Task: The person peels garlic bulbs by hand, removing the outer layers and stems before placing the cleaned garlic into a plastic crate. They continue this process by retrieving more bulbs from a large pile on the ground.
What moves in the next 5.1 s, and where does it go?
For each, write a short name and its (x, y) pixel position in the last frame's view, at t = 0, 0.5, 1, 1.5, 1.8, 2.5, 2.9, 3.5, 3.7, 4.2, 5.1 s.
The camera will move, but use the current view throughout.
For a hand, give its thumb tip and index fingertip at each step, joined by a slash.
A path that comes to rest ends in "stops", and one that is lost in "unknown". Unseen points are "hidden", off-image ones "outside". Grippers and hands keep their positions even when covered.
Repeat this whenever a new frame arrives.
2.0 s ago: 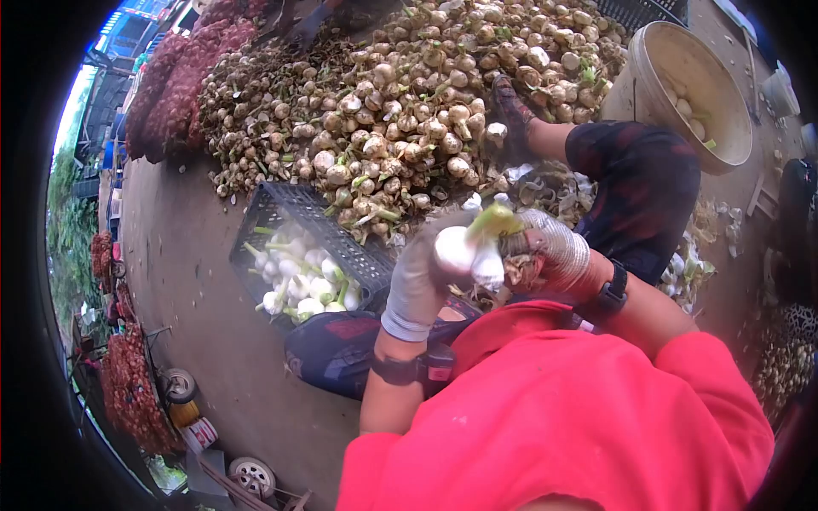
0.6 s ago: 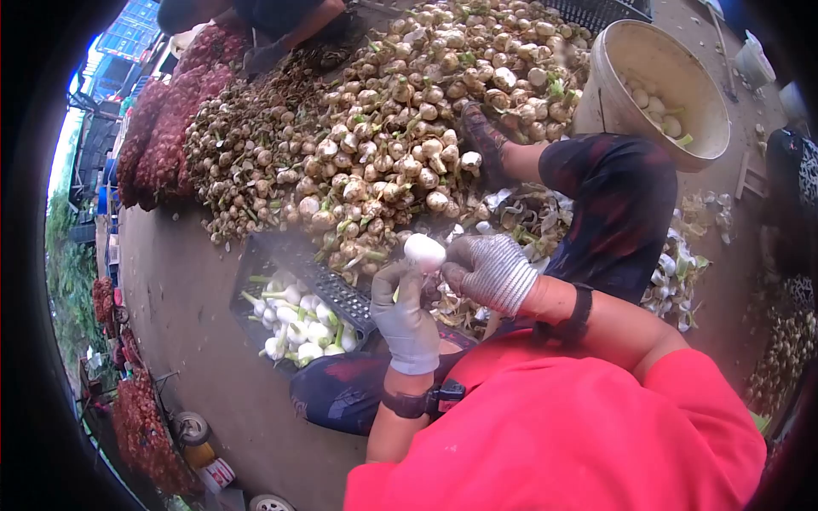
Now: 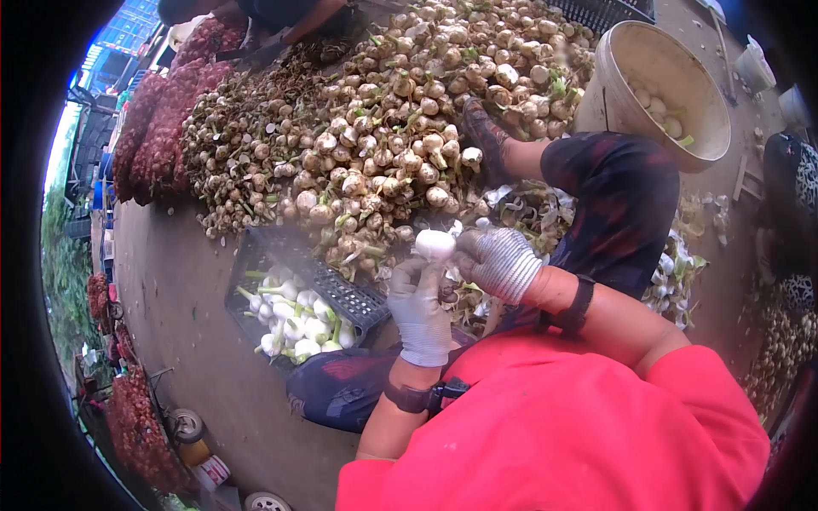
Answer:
white garlic bulb: (435, 244) (433, 257) (452, 266) hidden hidden hidden hidden hidden hidden hidden hidden
small garlic bulb: hidden hidden hidden hidden (437, 239) (448, 274) (462, 279) (448, 265) (456, 260) (460, 258) (469, 286)
left hand: (428, 263)/(430, 262) (420, 274)/(424, 272) (428, 274)/(439, 275) (463, 242)/(463, 229) (442, 235)/(449, 231) (456, 269)/(452, 245) (476, 293)/(462, 245) (427, 261)/(454, 254) (437, 271)/(464, 259) (431, 267)/(440, 255) (458, 303)/(467, 300)
right hand: (457, 261)/(459, 251) (489, 237)/(480, 215) (491, 264)/(453, 236) (605, 168)/(591, 129) (470, 246)/(452, 208) (474, 283)/(457, 245) (472, 263)/(465, 265) (483, 266)/(469, 267) (492, 261)/(476, 270) (529, 226)/(503, 231) (483, 254)/(489, 245)

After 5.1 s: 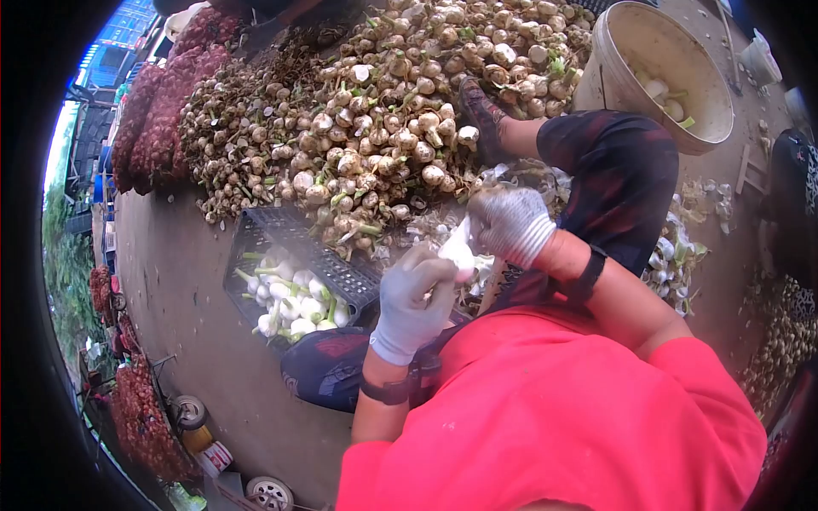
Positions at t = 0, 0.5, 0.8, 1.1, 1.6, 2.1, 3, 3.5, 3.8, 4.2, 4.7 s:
garlic bulb with green stem: hidden hidden hidden hidden (408, 203) (433, 238) (446, 240) (438, 253) (436, 259) (444, 251) (453, 249)
left hand: (446, 278)/(453, 274) (459, 256)/(473, 244) (453, 171)/(455, 164) (479, 200)/(480, 187) (416, 217)/(425, 218) (448, 254)/(429, 223) (404, 234)/(443, 215) (458, 252)/(459, 229) (409, 244)/(418, 235) (444, 254)/(443, 242) (456, 257)/(459, 231)
right hand: (473, 229)/(480, 220) (492, 264)/(449, 228) (636, 95)/(620, 54) (552, 158)/(532, 117) (443, 228)/(430, 209) (457, 234)/(441, 223) (483, 240)/(464, 225) (482, 259)/(473, 264) (514, 216)/(508, 205) (464, 250)/(471, 242) (490, 268)/(443, 229)

